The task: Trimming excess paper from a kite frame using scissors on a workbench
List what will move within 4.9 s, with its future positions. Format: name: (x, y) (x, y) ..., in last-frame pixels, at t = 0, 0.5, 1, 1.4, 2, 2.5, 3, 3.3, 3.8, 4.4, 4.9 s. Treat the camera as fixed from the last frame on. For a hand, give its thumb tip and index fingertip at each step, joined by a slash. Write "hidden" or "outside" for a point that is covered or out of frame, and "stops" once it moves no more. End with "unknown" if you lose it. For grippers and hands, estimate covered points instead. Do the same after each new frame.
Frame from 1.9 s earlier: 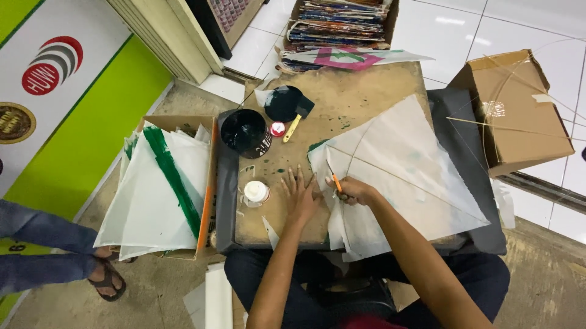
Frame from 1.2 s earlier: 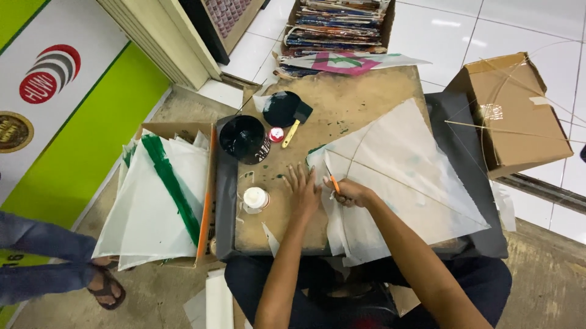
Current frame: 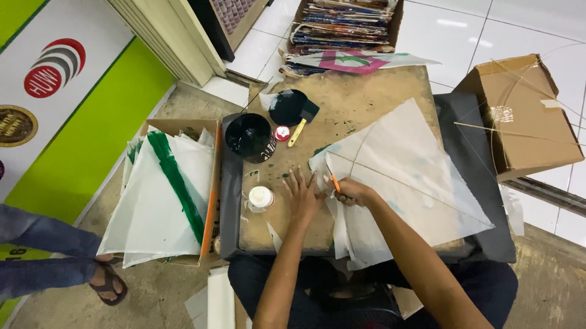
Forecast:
orange-handled scissors: (334, 182) (333, 180) (331, 180) (329, 176) (331, 174) (330, 172) (328, 172) (327, 169) (325, 167) (325, 163) (323, 161)
white paper kite with bamboo frame: (399, 182) (398, 181) (396, 181) (395, 180) (396, 179) (396, 177) (395, 177) (393, 176) (393, 175) (391, 174) (388, 173)
left hand: (329, 192)/(315, 173) (328, 192)/(315, 174) (326, 196)/(313, 176) (323, 198)/(313, 183) (314, 174)/(307, 157) (312, 179)/(305, 163) stops
right hand: (325, 189)/(335, 195) (323, 188)/(334, 194) (321, 185)/(333, 192) (318, 177)/(332, 189) (320, 176)/(334, 188) (320, 178)/(332, 185) (318, 179)/(329, 185) (318, 175)/(328, 182) (313, 167)/(326, 181) (312, 162)/(325, 175) (313, 160)/(325, 173)

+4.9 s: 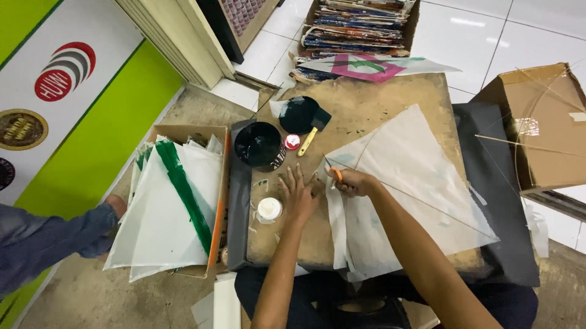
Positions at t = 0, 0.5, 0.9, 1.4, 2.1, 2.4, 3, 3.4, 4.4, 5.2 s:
orange-handled scissors: (335, 172) (334, 172) (335, 168) (338, 174) (379, 187) (390, 199) (402, 209) (364, 209) (351, 192) (438, 200)
white paper kite with bamboo frame: (405, 190) (402, 188) (401, 188) (405, 189) (404, 196) (406, 201) (429, 218) (429, 214) (429, 214) (425, 204)
long white paper strip: hidden hidden hidden hidden (332, 221) (332, 227) (335, 237) (337, 233) (334, 231) (335, 225)
left hand: (323, 191)/(315, 175) (322, 193)/(317, 176) (323, 191)/(317, 177) (320, 192)/(316, 179) (328, 196)/(309, 176) (316, 199)/(306, 183) (338, 212)/(330, 193) (341, 206)/(329, 188) (339, 205)/(326, 185) (384, 231)/(378, 204)
right hand: (324, 171)/(336, 184) (323, 174)/(337, 184) (323, 168)/(336, 181) (328, 179)/(343, 186) (369, 181)/(363, 178) (374, 196)/(382, 183) (385, 208)/(389, 201) (360, 195)/(358, 219) (342, 193)/(348, 205) (420, 193)/(422, 186)

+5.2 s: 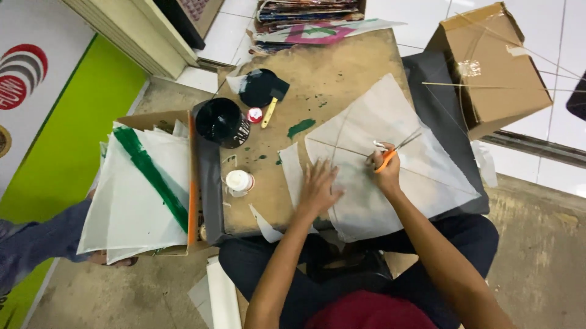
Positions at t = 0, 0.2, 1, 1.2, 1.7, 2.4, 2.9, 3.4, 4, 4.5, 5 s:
orange-handled scissors: (391, 154) (397, 156) (401, 162) (405, 162) (418, 177) (431, 182) (428, 182) (428, 178) (428, 177) (428, 201) (419, 201)
white paper kite with bamboo frame: (380, 159) (377, 159) (345, 138) (337, 133) (343, 134) (356, 137) (352, 148) (348, 155) (329, 157) (324, 157) (317, 157)
left hand: (346, 190)/(339, 166) (352, 189)/(343, 165) (341, 193)/(338, 171) (346, 180)/(336, 158) (366, 193)/(359, 169) (374, 196)/(370, 175) (373, 203)/(364, 173) (391, 207)/(380, 176) (371, 195)/(355, 170) (384, 192)/(376, 169) (367, 201)/(368, 185)
right hand: (374, 149)/(377, 143) (381, 152)/(383, 145) (384, 159)/(380, 157) (387, 161)/(382, 158) (398, 175)/(393, 172) (411, 181)/(406, 180) (409, 182)/(403, 179) (410, 178)/(404, 177) (409, 177)/(403, 175) (414, 198)/(418, 218) (405, 200)/(412, 221)

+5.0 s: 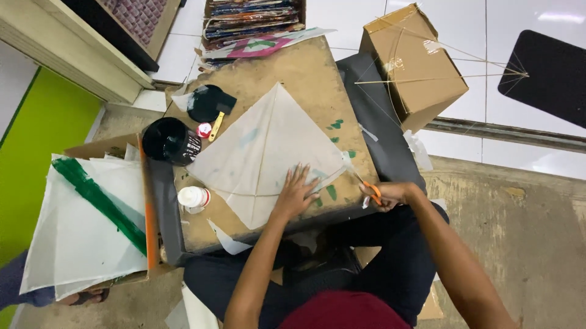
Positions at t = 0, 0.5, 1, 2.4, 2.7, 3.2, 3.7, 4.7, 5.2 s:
orange-handled scissors: (367, 186) (382, 172) (370, 179) (384, 189) (388, 202) (383, 196) (392, 192) (385, 196) (386, 194)
white paper kite with bamboo frame: (267, 159) (269, 159) (283, 159) (290, 153) stops
left hand: (321, 195)/(321, 179) (329, 183)/(328, 170) (341, 199)/(346, 190) (338, 184)/(335, 166) (346, 181)/(341, 167) (345, 184)/(341, 169) (361, 187)/(358, 174) (353, 192)/(348, 176) (349, 185)/(345, 179)
right hand: (354, 187)/(364, 207) (372, 167)/(376, 187) (359, 178)/(366, 195) (376, 185)/(381, 205) (378, 205)/(387, 224) (372, 197)/(380, 216) (381, 189)/(392, 209) (373, 199)/(384, 217) (376, 198)/(385, 216)

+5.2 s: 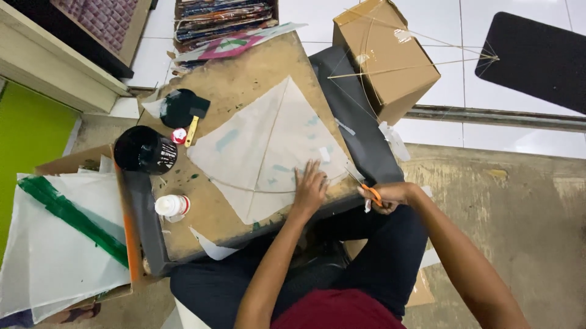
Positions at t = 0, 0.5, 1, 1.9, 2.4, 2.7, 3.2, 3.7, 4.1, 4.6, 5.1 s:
left hand: (329, 182)/(326, 176) (334, 181)/(329, 181) (328, 183)/(322, 183) (335, 189)/(328, 181) (328, 188)/(323, 180) (326, 189)/(323, 180) (328, 190)/(323, 182) (324, 185)/(323, 179) (329, 179)/(329, 174) (349, 171)/(350, 170) (351, 168)/(351, 165)
right hand: (356, 193)/(368, 210) (358, 191)/(368, 209) (355, 192)/(368, 210) (350, 194)/(365, 210) (351, 201)/(366, 213) (351, 199)/(367, 211) (350, 200)/(366, 210) (350, 200)/(367, 209) (350, 200)/(367, 210) (350, 203)/(366, 211) (347, 198)/(363, 207)

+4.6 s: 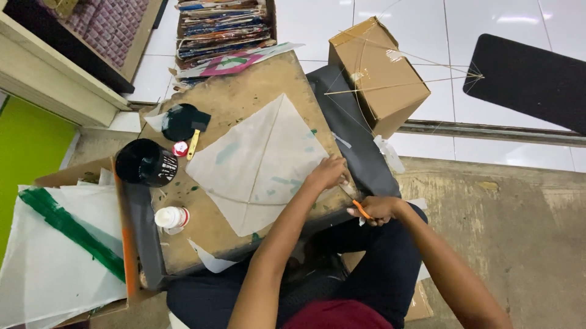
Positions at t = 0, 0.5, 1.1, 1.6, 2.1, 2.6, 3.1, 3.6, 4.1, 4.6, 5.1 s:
orange-handled scissors: (357, 205) (356, 201) (356, 196) (357, 194) (357, 194) (356, 192) (358, 191) (357, 192) (356, 190) stops
right hand: (348, 213)/(364, 221) (345, 208)/(361, 217) (349, 203)/(364, 211) (347, 201)/(365, 209) (348, 203)/(366, 208) (348, 200)/(366, 208) (345, 196)/(367, 208) (348, 201)/(367, 208) (344, 195)/(362, 204) (342, 195)/(362, 202) (339, 194)/(356, 201)

